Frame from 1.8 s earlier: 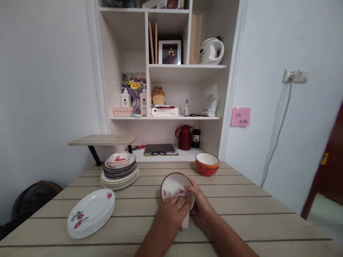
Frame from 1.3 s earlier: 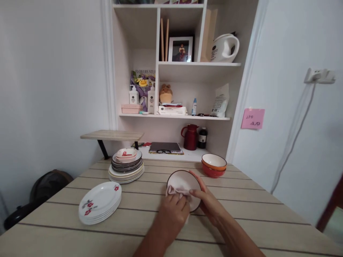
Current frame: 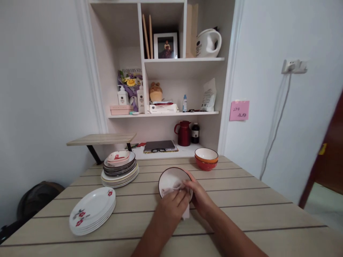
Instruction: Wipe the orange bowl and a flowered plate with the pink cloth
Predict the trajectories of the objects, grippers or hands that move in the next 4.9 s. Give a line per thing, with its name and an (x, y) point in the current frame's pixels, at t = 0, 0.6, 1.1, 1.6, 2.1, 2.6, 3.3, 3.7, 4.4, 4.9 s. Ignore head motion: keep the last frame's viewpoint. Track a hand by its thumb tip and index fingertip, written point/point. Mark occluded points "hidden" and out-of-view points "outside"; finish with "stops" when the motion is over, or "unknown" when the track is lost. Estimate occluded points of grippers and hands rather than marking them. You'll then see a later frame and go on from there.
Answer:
orange bowl with white inside: (175, 186) (171, 181) (180, 192) (177, 190) (184, 177) (200, 168) (175, 186) (160, 176) (168, 180) (173, 189)
pink cloth: (178, 193) (175, 189) (174, 184) (180, 203) (191, 201) (191, 209) (191, 209) (191, 205) (195, 171) (169, 201)
left hand: (185, 204)/(190, 195) (177, 198)/(182, 192) (181, 208)/(182, 193) (176, 206)/(183, 205) (188, 214)/(194, 209) (160, 190)/(164, 180) (177, 200)/(183, 199) (168, 188)/(166, 184) (174, 191)/(172, 186) (177, 208)/(178, 200)
right hand: (183, 184)/(181, 170) (178, 189)/(178, 168) (184, 184)/(179, 174) (183, 184)/(184, 167) (192, 175)/(196, 163) (208, 170)/(211, 164) (186, 174)/(182, 168) (188, 197)/(184, 186) (197, 171)/(200, 167) (176, 204)/(166, 197)

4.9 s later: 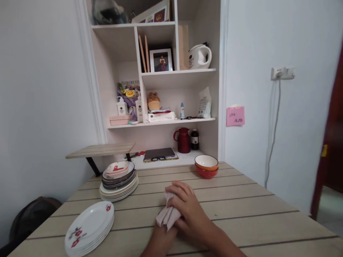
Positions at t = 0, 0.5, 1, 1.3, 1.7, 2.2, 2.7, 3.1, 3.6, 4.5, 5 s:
orange bowl with white inside: (174, 200) (180, 203) (175, 192) (177, 209) (184, 206) (181, 207) (178, 211) (180, 206) (189, 209) (184, 224) (179, 202)
pink cloth: (168, 214) (185, 187) (170, 212) (177, 198) (190, 183) (187, 185) (182, 192) (186, 181) (200, 177) (181, 204) (191, 179)
left hand: (178, 222)/(180, 213) (187, 219)/(183, 215) (182, 218)/(175, 212) (187, 221)/(185, 214) (191, 228)/(188, 223) (182, 223)/(185, 213) (182, 224)/(186, 214) (180, 223)/(183, 213) (187, 234)/(187, 215) (192, 245)/(185, 214) (182, 220)/(181, 208)
right hand: (177, 217)/(166, 209) (185, 193)/(182, 184) (178, 215)/(163, 209) (185, 209)/(171, 194) (187, 184)/(179, 177) (185, 189)/(178, 182) (182, 196)/(174, 184) (186, 182)/(180, 181) (199, 176)/(192, 177) (182, 210)/(184, 212) (185, 182)/(182, 178)

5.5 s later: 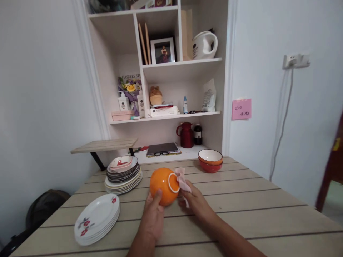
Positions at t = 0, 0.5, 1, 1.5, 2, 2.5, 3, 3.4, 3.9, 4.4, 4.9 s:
orange bowl with white inside: (164, 186) (166, 188) (179, 195) (185, 208) (186, 202) (179, 196) (178, 191) (180, 187) (173, 196) (175, 200) (173, 197)
pink cloth: (201, 172) (206, 171) (201, 175) (175, 190) (183, 196) (183, 200) (182, 196) (182, 190) (175, 201) stops
left hand: (161, 188)/(163, 180) (174, 205)/(172, 203) (183, 220)/(181, 217) (189, 210)/(185, 209) (194, 219)/(185, 186) (191, 222)/(188, 208) (187, 215)/(190, 208) (184, 209)/(191, 204) (178, 222)/(182, 196) (181, 223)/(184, 217) (179, 217)/(183, 205)

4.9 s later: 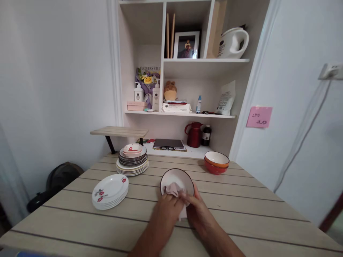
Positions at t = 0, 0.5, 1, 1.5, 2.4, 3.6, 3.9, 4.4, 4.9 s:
orange bowl with white inside: (177, 186) (181, 193) (182, 194) (184, 192) (185, 189) (185, 188) (187, 187) (188, 191) (185, 194)
pink cloth: (176, 193) (179, 200) (178, 196) (186, 198) (184, 197) (180, 193) (184, 193) (181, 190) (183, 197)
left hand: (179, 205)/(184, 196) (182, 213)/(191, 208) (182, 211)/(188, 205) (188, 215)/(200, 201) (190, 212)/(201, 196) (186, 207)/(195, 197) (191, 209)/(201, 198) (180, 203)/(182, 204) (189, 223)/(187, 200)
right hand: (183, 193)/(184, 176) (188, 190)/(186, 178) (189, 191)/(190, 176) (191, 190)/(189, 176) (194, 189)/(190, 178) (192, 192)/(193, 173) (193, 191)/(192, 176) (193, 191)/(193, 178) (192, 192)/(191, 180)

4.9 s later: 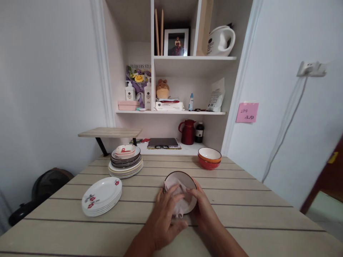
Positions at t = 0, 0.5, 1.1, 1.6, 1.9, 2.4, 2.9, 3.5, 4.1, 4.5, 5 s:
orange bowl with white inside: (181, 192) (180, 190) (185, 190) (182, 188) (182, 187) (178, 189) (177, 190) (177, 191) (177, 187) (176, 190) (179, 177)
pink cloth: (178, 196) (178, 195) (179, 185) (181, 196) (181, 199) (177, 191) (176, 192) (176, 192) (174, 190) (176, 194) (176, 181)
left hand: (185, 221)/(182, 198) (173, 213)/(182, 205) (170, 178)/(170, 174) (171, 203)/(183, 194) (177, 223)/(190, 201) (179, 206)/(186, 199) (179, 207)/(186, 200) (176, 208)/(186, 199) (178, 208)/(190, 198) (175, 208)/(184, 204) (175, 191)/(183, 187)
right hand: (187, 189)/(186, 178) (187, 190)/(186, 177) (190, 186)/(189, 176) (190, 186)/(188, 175) (189, 187)/(188, 175) (184, 191)/(185, 176) (183, 192)/(184, 177) (182, 192)/(183, 177) (182, 190)/(185, 176) (182, 187)/(180, 176) (185, 180)/(184, 168)

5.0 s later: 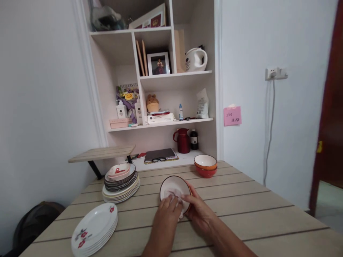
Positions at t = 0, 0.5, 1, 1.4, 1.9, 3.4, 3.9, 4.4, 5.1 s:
orange bowl with white inside: (176, 194) (180, 202) (178, 205) (186, 194) (176, 197) (171, 202) (170, 201) (171, 200) (167, 202)
pink cloth: (175, 198) (174, 197) (174, 202) (181, 196) (175, 203) (171, 202) stops
left hand: (175, 210)/(183, 204) (180, 218)/(181, 213) (176, 215)/(177, 215) (163, 209)/(161, 192) (168, 202)/(165, 187) (169, 199)/(164, 189) (159, 195)/(166, 190) (166, 199)/(161, 190) (154, 199)/(163, 190)
right hand: (181, 196)/(181, 182) (184, 196)/(181, 185) (183, 196)/(183, 186) (189, 190)/(185, 189) (181, 194)/(179, 191) (170, 234)/(162, 207) (176, 224)/(168, 220) (171, 224)/(163, 215) (173, 223)/(165, 223)

